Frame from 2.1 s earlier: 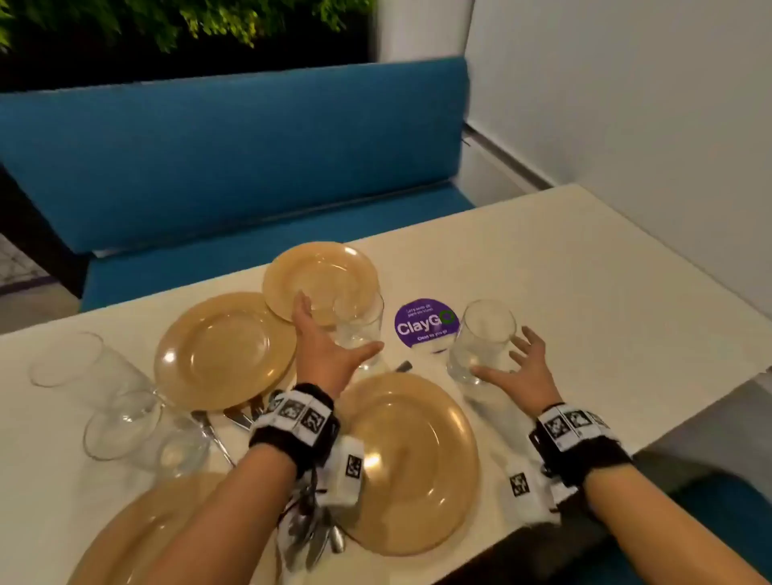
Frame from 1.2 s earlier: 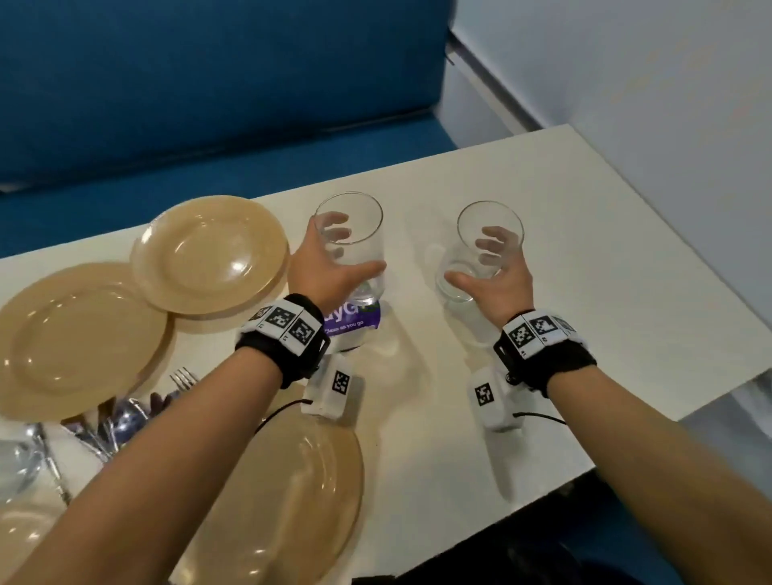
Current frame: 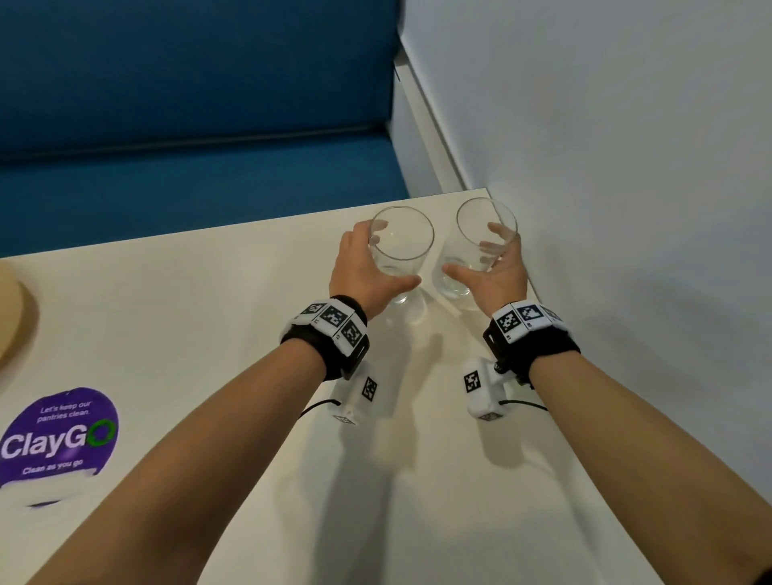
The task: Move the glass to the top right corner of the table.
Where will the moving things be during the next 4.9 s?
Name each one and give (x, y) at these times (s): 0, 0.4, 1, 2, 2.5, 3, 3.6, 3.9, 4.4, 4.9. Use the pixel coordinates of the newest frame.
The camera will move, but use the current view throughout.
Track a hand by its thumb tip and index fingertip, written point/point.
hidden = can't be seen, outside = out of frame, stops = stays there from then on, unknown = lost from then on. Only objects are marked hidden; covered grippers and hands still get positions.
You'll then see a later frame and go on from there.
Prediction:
clear drinking glass: (401, 251) (402, 236) (405, 240) (405, 233) stops
clear drinking glass: (475, 245) (461, 233) (460, 235) (461, 224) stops
clear drinking glass: outside outside outside outside outside outside outside outside outside (240, 383)
clear drinking glass: outside outside outside outside outside outside outside outside outside (380, 387)
left hand: (421, 277)/(385, 226) (420, 259)/(381, 218) (423, 266)/(385, 220) (63, 397)/(11, 352) outside outside outside outside outside (289, 395)/(258, 319)
right hand: (445, 266)/(486, 229) (434, 255)/(473, 218) (435, 264)/(472, 220) (179, 390)/(230, 326) outside outside outside outside outside/(5, 382) (355, 375)/(422, 340)

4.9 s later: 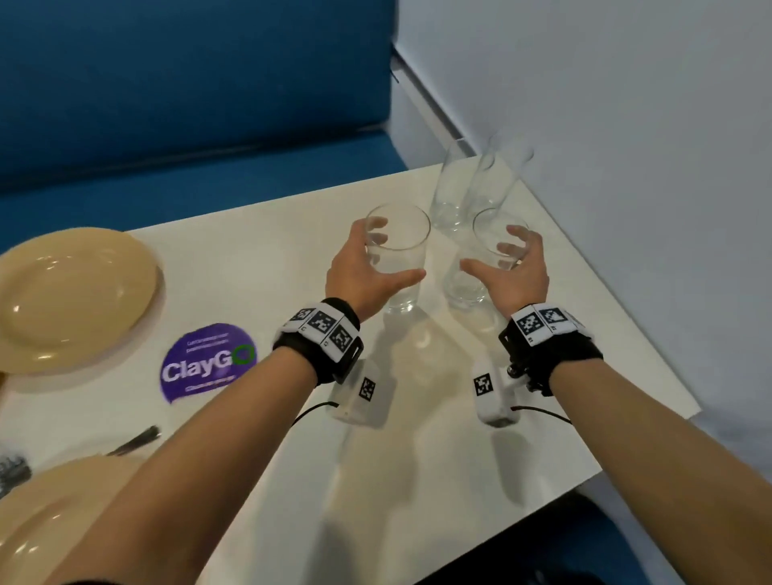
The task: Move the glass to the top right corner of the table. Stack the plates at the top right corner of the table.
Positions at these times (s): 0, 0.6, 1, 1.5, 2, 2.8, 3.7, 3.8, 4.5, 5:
clear drinking glass: (398, 255) (492, 230) (488, 222) (481, 212) (482, 214) (477, 219) stops
clear drinking glass: (489, 256) (539, 227) (533, 215) (519, 206) (520, 207) (514, 209) stops
tan plate: (60, 531) (60, 531) (60, 531) (60, 531) (60, 531) (60, 531) outside outside outside outside
tan plate: (66, 298) (66, 298) (66, 298) (66, 298) (66, 298) (66, 298) (75, 284) (89, 283) (6, 339) hidden
left hand: (424, 269)/(386, 224) (517, 246)/(486, 205) (513, 238)/(471, 207) (505, 226)/(464, 197) (507, 228)/(462, 192) (134, 428)/(102, 382) outside outside outside outside
right hand: (461, 259)/(504, 229) (526, 235)/(555, 202) (522, 221)/(553, 192) (513, 212)/(540, 180) (512, 217)/(542, 184) (199, 417)/(206, 386) (95, 318)/(105, 339) (104, 324)/(125, 325) (37, 328)/(68, 308) outside

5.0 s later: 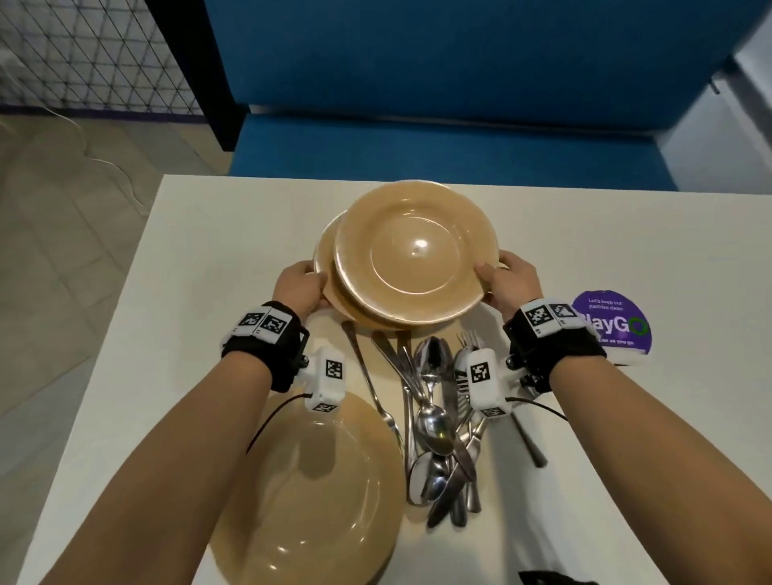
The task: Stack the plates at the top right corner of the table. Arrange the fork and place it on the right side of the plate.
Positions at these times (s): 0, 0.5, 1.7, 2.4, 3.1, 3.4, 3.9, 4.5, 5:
tan plate: (416, 251) (382, 304) (568, 310) outside outside outside outside outside outside
left hand: (321, 282)/(328, 271) (291, 343)/(297, 335) (508, 286)/(497, 268) outside/(766, 325) outside outside outside outside (499, 378)/(489, 367)
right hand: (477, 263)/(482, 255) (444, 315)/(450, 295) (646, 316)/(642, 292) outside outside outside outside outside (572, 364)/(552, 344)

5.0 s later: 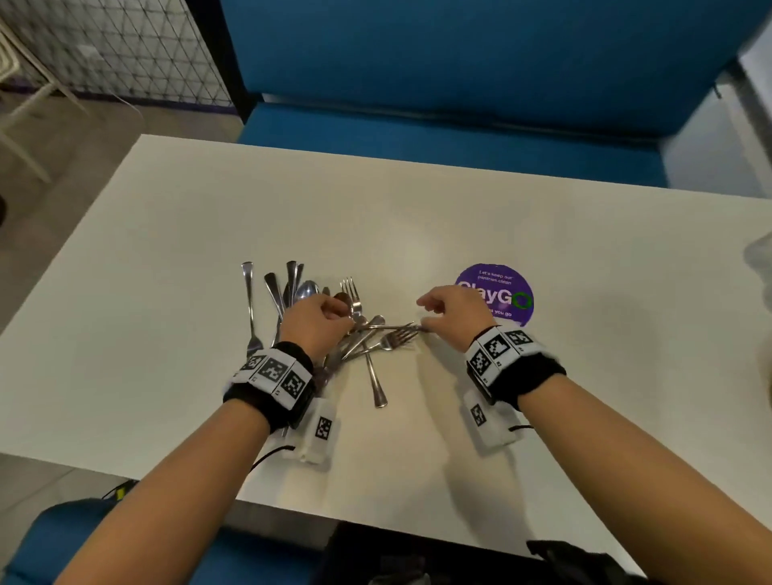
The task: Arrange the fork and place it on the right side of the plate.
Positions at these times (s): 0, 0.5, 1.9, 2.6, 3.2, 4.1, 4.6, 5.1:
metal fork: (388, 327) (392, 326) (285, 258) (314, 268) (302, 264) (282, 255) (231, 260) (203, 272)
metal fork: (372, 349) (372, 349) (370, 360) (357, 267) (307, 263) hidden hidden hidden
metal fork: (365, 350) (365, 350) (365, 350) (365, 350) (365, 350) (350, 266) (243, 258) hidden
left hand: (351, 318)/(347, 308) (360, 320)/(363, 319) (286, 270)/(297, 280) (314, 278)/(330, 288) (304, 270)/(317, 290) (288, 261)/(298, 279) (232, 260)/(241, 285) (210, 282)/(210, 297)
right hand: (425, 317)/(418, 299) (431, 337)/(428, 332) (374, 357)/(376, 370) (362, 258)/(370, 255) (369, 335)/(378, 335) (333, 290)/(357, 263) (235, 290)/(244, 270) (254, 319)/(261, 322)

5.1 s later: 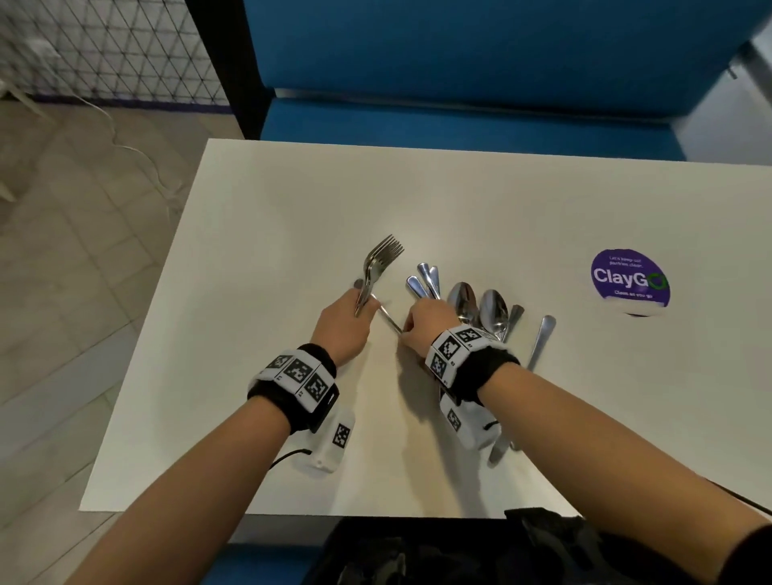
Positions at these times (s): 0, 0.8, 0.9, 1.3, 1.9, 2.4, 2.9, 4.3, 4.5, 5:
metal fork: (368, 285) (397, 285) (406, 285) (404, 269) (443, 266) (571, 257) outside outside outside outside
metal fork: (390, 317) (412, 286) (421, 285) (414, 289) (445, 274) hidden hidden hidden hidden hidden
left hand: (374, 295)/(370, 311) (414, 306)/(412, 312) (422, 307)/(419, 311) (401, 273)/(416, 288) (438, 264)/(456, 286) (561, 260)/(582, 280) (754, 282)/outside outside outside outside
right hand: (409, 329)/(410, 332) (413, 275)/(427, 280) (416, 281)/(427, 291) (411, 284)/(414, 288) (444, 271)/(445, 276) (559, 254)/(553, 263) (756, 273)/(742, 291) outside outside outside

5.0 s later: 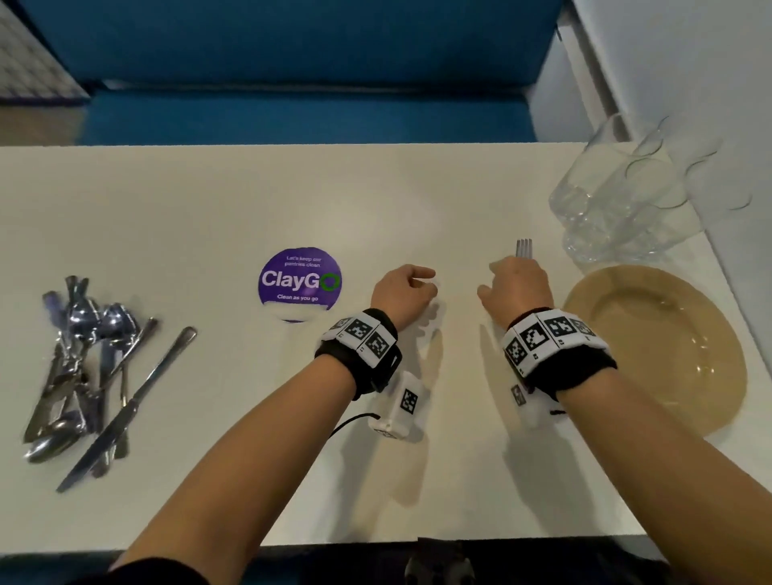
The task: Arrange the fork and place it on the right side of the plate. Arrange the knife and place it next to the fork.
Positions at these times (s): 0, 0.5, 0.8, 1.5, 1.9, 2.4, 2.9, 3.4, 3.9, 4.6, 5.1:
metal table knife: (129, 408) (157, 378) (157, 411) (18, 278) outside outside outside outside outside outside outside
metal table knife: hidden hidden hidden hidden hidden hidden hidden (48, 345) outside outside outside
left hand: (430, 287)/(434, 274) (132, 327)/(139, 313) (78, 339)/(91, 332) (20, 319)/(38, 332) outside outside outside outside outside outside outside
right hand: (487, 282)/(494, 277) (167, 350)/(168, 339) (153, 386)/(147, 385) outside/(7, 298) (46, 316)/(67, 324) (15, 313)/(31, 319) outside/(21, 332) (38, 343)/(57, 340) outside (13, 371)/(48, 361) (11, 319)/(25, 329)

